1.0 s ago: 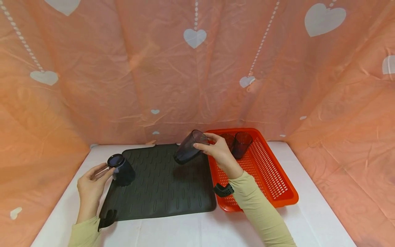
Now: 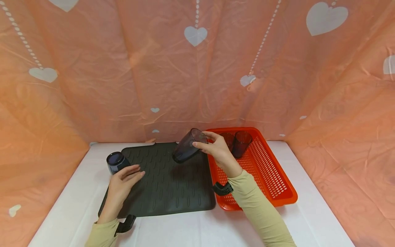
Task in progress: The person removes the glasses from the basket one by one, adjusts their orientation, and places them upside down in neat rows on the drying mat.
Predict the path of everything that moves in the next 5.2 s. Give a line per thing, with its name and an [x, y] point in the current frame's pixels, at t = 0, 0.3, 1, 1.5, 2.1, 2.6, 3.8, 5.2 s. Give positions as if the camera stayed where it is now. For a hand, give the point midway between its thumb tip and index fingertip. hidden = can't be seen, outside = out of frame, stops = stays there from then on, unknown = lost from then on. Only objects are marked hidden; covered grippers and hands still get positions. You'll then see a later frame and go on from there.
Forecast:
dark translucent drinking glass: [189, 145] [189, 145] [190, 144] [189, 144] [187, 144] [186, 146] [177, 148] [157, 154]
left hand: [138, 169] [146, 166] [159, 161] [170, 155] [175, 154] [174, 154] [162, 151] [142, 152]
right hand: [195, 137] [196, 137] [197, 135] [197, 136] [195, 137] [195, 138] [192, 146] [219, 139]

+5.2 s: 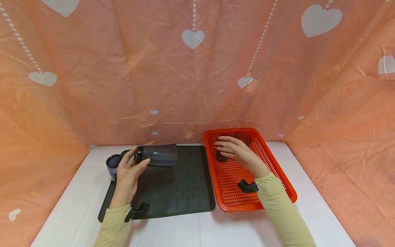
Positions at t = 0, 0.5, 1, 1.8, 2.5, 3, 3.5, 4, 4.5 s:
dark translucent drinking glass: [157, 156] [152, 159] [148, 162] [144, 165] [143, 168] stops
left hand: [141, 154] [138, 156] [137, 159] stops
right hand: [218, 140] [229, 138] [238, 140] [249, 141] [254, 138] [257, 137] [257, 135] [256, 133] [253, 132]

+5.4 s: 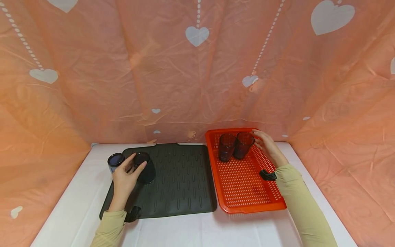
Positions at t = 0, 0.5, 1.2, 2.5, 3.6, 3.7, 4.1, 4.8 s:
dark translucent drinking glass: [243, 145] [243, 145] [243, 145] [248, 148] [253, 145] [253, 145] [248, 144] [234, 145]
right hand: [252, 131] [246, 136] [243, 138] [247, 141] [255, 136] [255, 136] [252, 136] [238, 137]

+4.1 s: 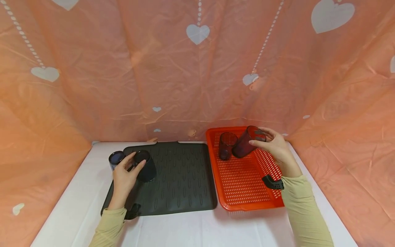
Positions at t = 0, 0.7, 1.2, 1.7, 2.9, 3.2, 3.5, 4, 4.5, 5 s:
dark translucent drinking glass: [248, 142] [234, 143] [221, 145] [208, 145] [194, 149] [191, 149] [190, 149] [190, 149] stops
left hand: [137, 157] [137, 156] [136, 157] [136, 157] [135, 158] [135, 158] [134, 157] [137, 154] [148, 153] [160, 154]
right hand: [252, 134] [238, 135] [224, 137] [214, 137] [201, 140] [199, 140] stops

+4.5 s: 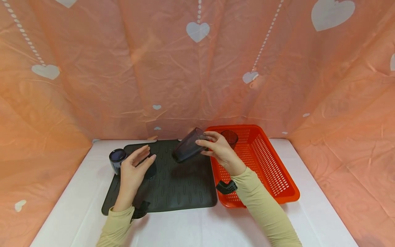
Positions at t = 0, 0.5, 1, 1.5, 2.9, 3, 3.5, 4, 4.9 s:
dark translucent drinking glass: [189, 145] [188, 144] [187, 144] [186, 146] [186, 149] [185, 148] [184, 150] [184, 150] [178, 154]
left hand: [149, 151] [160, 152] [164, 153] [170, 154] [171, 154] [169, 153] [168, 151] [167, 152] [161, 154]
right hand: [199, 137] [199, 136] [197, 137] [196, 138] [196, 141] [197, 141] [199, 145] [200, 145] [210, 139]

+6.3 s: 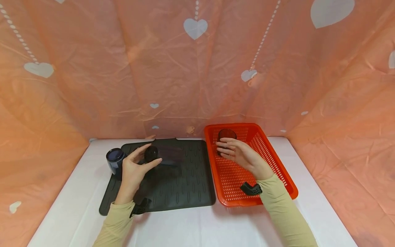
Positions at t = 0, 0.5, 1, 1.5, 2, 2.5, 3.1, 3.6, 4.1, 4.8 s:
left hand: [153, 151] [154, 151] [155, 151] [154, 151] [157, 152] [159, 152] stops
right hand: [221, 140] [225, 139] [227, 138] [228, 138] [229, 139] [229, 140] [228, 139] [229, 139] [230, 139] [235, 137]

